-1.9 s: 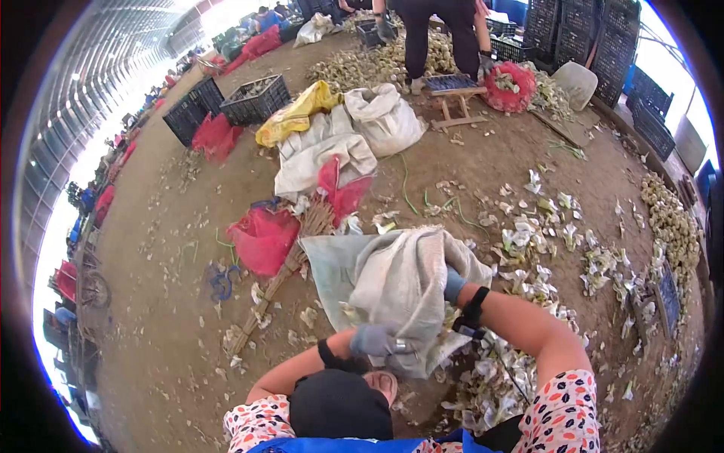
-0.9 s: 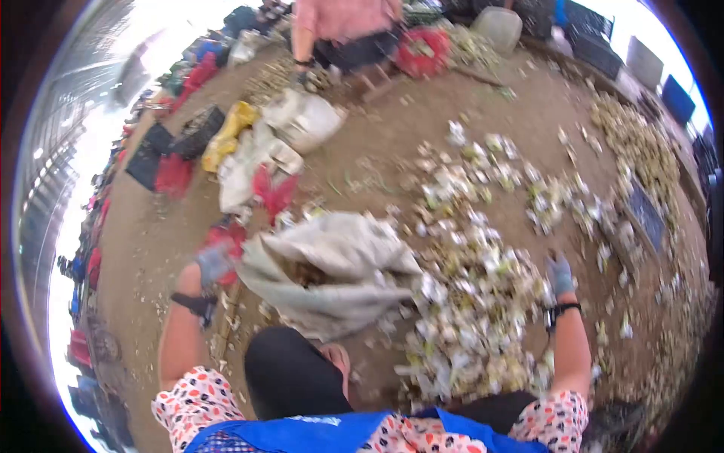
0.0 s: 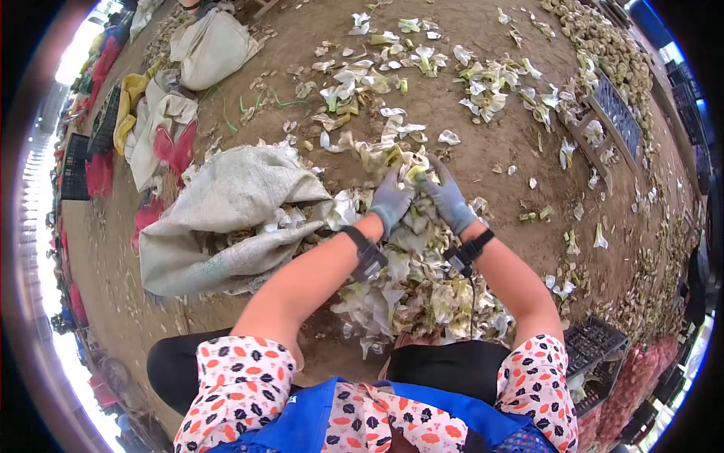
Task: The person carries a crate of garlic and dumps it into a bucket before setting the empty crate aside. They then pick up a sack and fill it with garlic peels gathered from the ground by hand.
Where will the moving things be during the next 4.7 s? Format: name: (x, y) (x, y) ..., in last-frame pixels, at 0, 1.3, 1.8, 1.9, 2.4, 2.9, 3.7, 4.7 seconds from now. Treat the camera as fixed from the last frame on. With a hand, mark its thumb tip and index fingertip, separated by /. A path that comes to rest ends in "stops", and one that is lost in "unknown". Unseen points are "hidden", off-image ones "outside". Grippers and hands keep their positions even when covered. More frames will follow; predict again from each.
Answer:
white woven sack: (232, 221) (232, 221) (232, 221) (232, 221) (232, 221) (232, 221) (234, 221) (191, 226)
bunch of garlic peels: (409, 181) (413, 273) (414, 218) (416, 211) (413, 192) (408, 166) (401, 180) hidden
left hand: (412, 189)/(394, 161) (406, 248)/(409, 244) (398, 193)/(409, 202) (398, 194)/(420, 206) (407, 180)/(431, 201) (304, 250)/(315, 232) (186, 215)/(184, 193) (187, 250)/(187, 196)
right hand: (421, 179)/(431, 157) (416, 270)/(417, 256) (410, 230)/(440, 195) (398, 246)/(420, 205) (422, 226)/(421, 194) (424, 201)/(425, 182) (420, 183)/(414, 169) (214, 258)/(206, 246)

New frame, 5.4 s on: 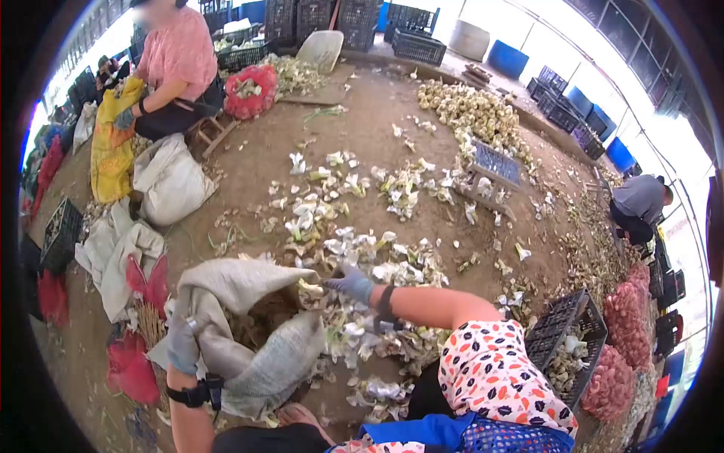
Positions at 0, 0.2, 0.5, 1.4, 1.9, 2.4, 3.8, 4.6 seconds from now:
white woven sack: (251, 331) (245, 329) (217, 335) (236, 341) stops
bunch of garlic peels: hidden hidden (383, 286) (383, 286) (379, 271) (353, 227) (416, 334) (415, 284)
left hand: (208, 324)/(203, 294) (204, 314)/(194, 284) (158, 333)/(157, 318) (286, 304)/(276, 271) (369, 292)/(360, 281) (310, 222)/(297, 208) (392, 359)/(367, 348) (402, 297)/(385, 269)
right hand: (320, 288)/(328, 276) (313, 317)/(316, 304) (272, 329)/(256, 323) (428, 264)/(439, 252) (386, 286)/(387, 271) (387, 231)/(395, 212) (448, 325)/(457, 315) (427, 292)/(435, 275)

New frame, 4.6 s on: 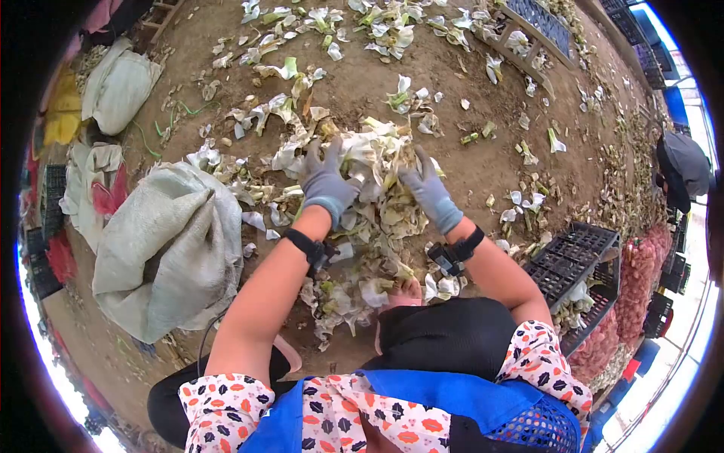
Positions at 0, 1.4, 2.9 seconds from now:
white woven sack: (167, 249) (167, 249) (135, 278)
bunch of garlic peels: (373, 164) (380, 149) (79, 278)
left hand: (357, 179)/(334, 136) (144, 255)/(147, 225) (94, 282)/(91, 248)
right hand: (395, 176)/(418, 149) (393, 170)/(399, 134) (157, 253)/(131, 233)

